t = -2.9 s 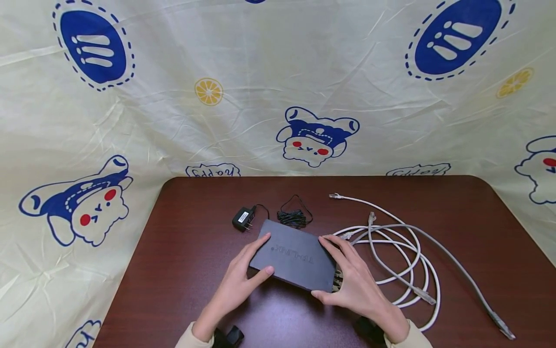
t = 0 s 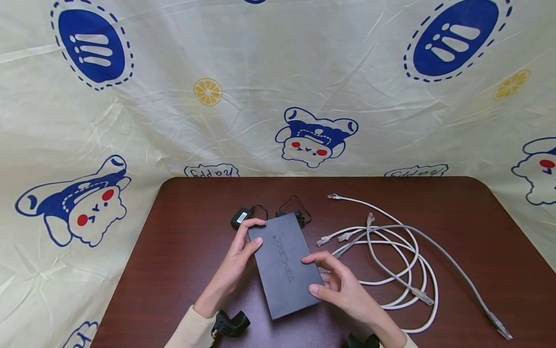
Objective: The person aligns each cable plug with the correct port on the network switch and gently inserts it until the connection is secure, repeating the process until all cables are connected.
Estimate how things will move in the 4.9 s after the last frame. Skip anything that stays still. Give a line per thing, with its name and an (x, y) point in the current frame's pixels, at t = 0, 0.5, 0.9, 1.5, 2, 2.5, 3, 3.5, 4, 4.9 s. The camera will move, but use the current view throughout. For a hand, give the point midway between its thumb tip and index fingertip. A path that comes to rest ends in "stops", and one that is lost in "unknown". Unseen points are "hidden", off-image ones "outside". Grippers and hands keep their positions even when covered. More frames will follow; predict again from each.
dark gray network switch: (284, 265) (281, 257) (277, 253) (263, 252) (256, 253) (253, 254) (253, 256) (254, 257) (258, 259) (266, 268)
left hand: (274, 229) (279, 231) (279, 233) (269, 234) (260, 235) (258, 237) (259, 239) (261, 240) (263, 240) (274, 247)
right hand: (316, 271) (308, 268) (301, 266) (292, 262) (303, 250) (306, 247) (302, 251) (301, 254) (306, 255) (315, 234)

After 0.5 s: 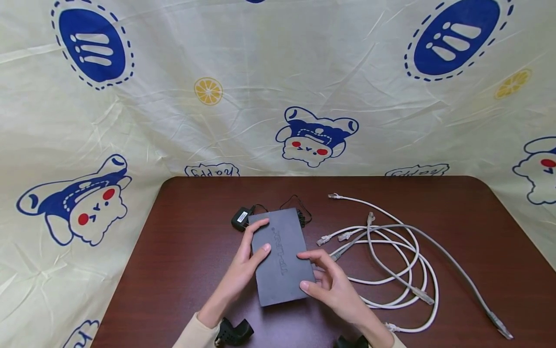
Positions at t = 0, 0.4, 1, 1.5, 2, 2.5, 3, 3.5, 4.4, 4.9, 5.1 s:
dark gray network switch: (281, 256) (277, 252) (263, 252) (256, 252) (254, 254) (253, 255) (254, 257) (258, 258) (266, 267) (271, 270) (273, 270)
black power adapter with cord: (301, 218) (301, 218) (301, 218) (301, 218) (301, 218) (288, 218) stops
left hand: (279, 230) (280, 233) (269, 234) (261, 234) (259, 236) (259, 238) (261, 240) (263, 240) (274, 246) (279, 249) (281, 250)
right hand: (308, 268) (301, 265) (292, 261) (303, 250) (306, 247) (302, 250) (301, 253) (306, 254) (315, 234) stops

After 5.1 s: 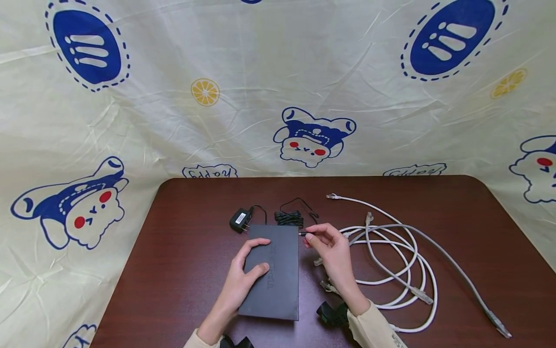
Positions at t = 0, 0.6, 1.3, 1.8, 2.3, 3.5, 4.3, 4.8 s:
right hand: (316, 232) (316, 235) (316, 234) (324, 234) (338, 246) (342, 289) (342, 276) (341, 266)

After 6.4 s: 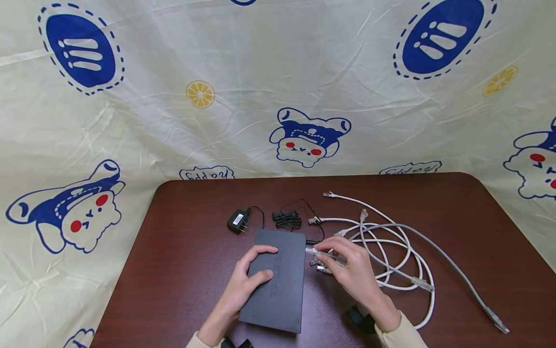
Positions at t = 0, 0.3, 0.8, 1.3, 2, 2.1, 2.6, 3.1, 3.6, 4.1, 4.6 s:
white ethernet cable: (387, 267) (387, 267) (387, 267) (387, 267) hidden hidden hidden hidden (378, 253) (384, 272) (386, 272)
right hand: (324, 250) (326, 250) (331, 252) (326, 249) (350, 241) (355, 241) (349, 254) (347, 258) (356, 246) (359, 246) (350, 249)

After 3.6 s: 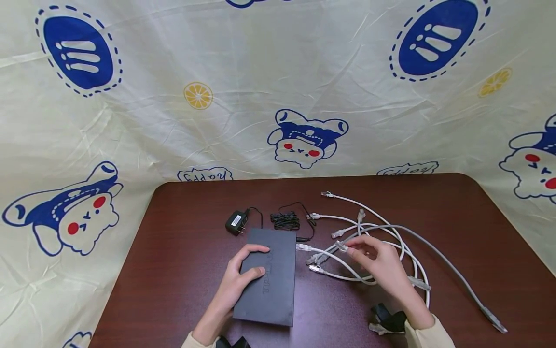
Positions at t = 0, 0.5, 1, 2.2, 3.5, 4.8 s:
white ethernet cable: (375, 253) (381, 272) (383, 272) (381, 268) stops
right hand: (354, 246) (357, 247) (348, 250) (325, 252) (321, 254) (375, 251)

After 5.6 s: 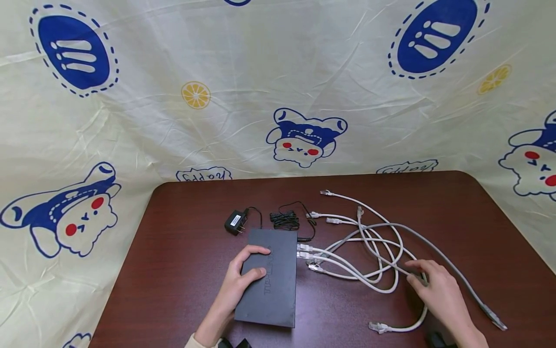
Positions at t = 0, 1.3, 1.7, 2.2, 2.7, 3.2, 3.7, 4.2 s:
short gray ethernet cable: (380, 256) (357, 251) (344, 259) (416, 276) (396, 266) (391, 262) stops
right hand: (414, 269) (386, 248) (366, 247) (352, 250) (330, 257) (321, 259) (317, 260) (316, 261)

